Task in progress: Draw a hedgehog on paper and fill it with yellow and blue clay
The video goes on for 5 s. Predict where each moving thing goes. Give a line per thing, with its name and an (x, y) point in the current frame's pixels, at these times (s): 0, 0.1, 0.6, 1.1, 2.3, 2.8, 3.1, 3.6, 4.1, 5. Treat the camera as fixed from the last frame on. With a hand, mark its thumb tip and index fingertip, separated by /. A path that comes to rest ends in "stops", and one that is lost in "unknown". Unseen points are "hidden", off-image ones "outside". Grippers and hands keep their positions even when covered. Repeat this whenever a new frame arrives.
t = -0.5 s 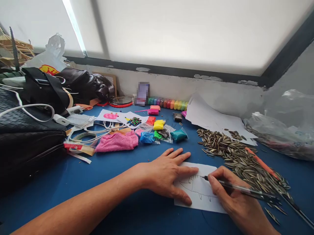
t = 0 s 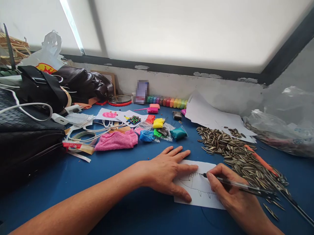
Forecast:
black and clear pen: (237, 185) (237, 185) (238, 186) (243, 187) (239, 186) (243, 191) (236, 190) (234, 190) (234, 191) (236, 189)
right hand: (207, 172)/(209, 183) (207, 172)/(209, 182) (207, 173)/(210, 184) (211, 173)/(214, 185) (209, 172)/(213, 185) (208, 176)/(210, 187) (203, 177)/(207, 188) (202, 177)/(205, 187) (203, 177)/(207, 188) (204, 176)/(207, 186)

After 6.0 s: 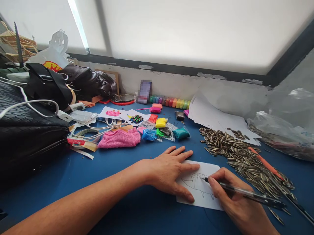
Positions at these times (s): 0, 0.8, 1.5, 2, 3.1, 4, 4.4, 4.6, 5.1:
black and clear pen: (241, 192) (241, 192) (246, 191) (242, 190) (255, 186) (254, 192) stops
right hand: (209, 177)/(213, 189) (208, 179)/(211, 189) (213, 176)/(217, 190) (210, 175)/(213, 187) (217, 172)/(221, 185) (215, 174)/(220, 188) (214, 175)/(218, 189) stops

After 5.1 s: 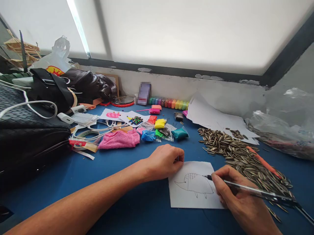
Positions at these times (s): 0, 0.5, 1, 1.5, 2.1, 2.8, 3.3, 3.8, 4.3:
black and clear pen: (248, 189) (246, 188) (240, 186) (239, 186) (238, 186) (237, 186) (238, 187) (243, 188) (240, 187)
left hand: (178, 163)/(181, 165) (200, 198)/(198, 172) (201, 208)/(203, 166) (201, 208)/(203, 166) (202, 209)/(204, 166) (201, 209)/(204, 165) (204, 206)/(203, 165) unknown

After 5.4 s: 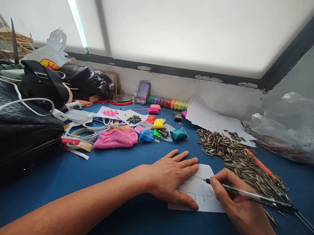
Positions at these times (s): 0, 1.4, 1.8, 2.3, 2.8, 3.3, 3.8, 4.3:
black and clear pen: (246, 193) (236, 195) (236, 195) (244, 193) (238, 192) (238, 193) (239, 193) (243, 192)
right hand: (210, 178)/(215, 192) (204, 179)/(208, 191) (204, 180)/(207, 192) (207, 178)/(212, 191) (205, 178)/(210, 191) (206, 178)/(210, 191) (206, 179)/(210, 193) (208, 178)/(213, 192)

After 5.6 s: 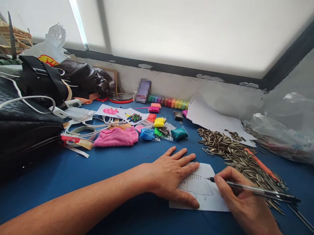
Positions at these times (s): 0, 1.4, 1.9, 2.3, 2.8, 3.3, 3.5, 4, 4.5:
black and clear pen: (252, 189) (247, 190) (248, 190) (251, 190) (248, 190) (249, 190) (249, 190) (249, 190) (249, 195)

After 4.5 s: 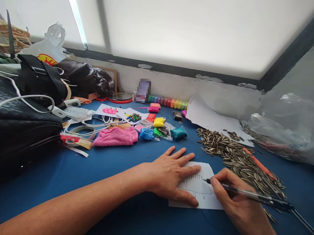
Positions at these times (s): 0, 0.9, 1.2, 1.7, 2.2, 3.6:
black and clear pen: (246, 193) (244, 192) (245, 192) (249, 192) (248, 191) (237, 201)
right hand: (210, 177)/(215, 191) (210, 177)/(215, 191) (210, 177)/(215, 191) (215, 175)/(219, 191) (212, 176)/(218, 192) (203, 183)/(206, 195)

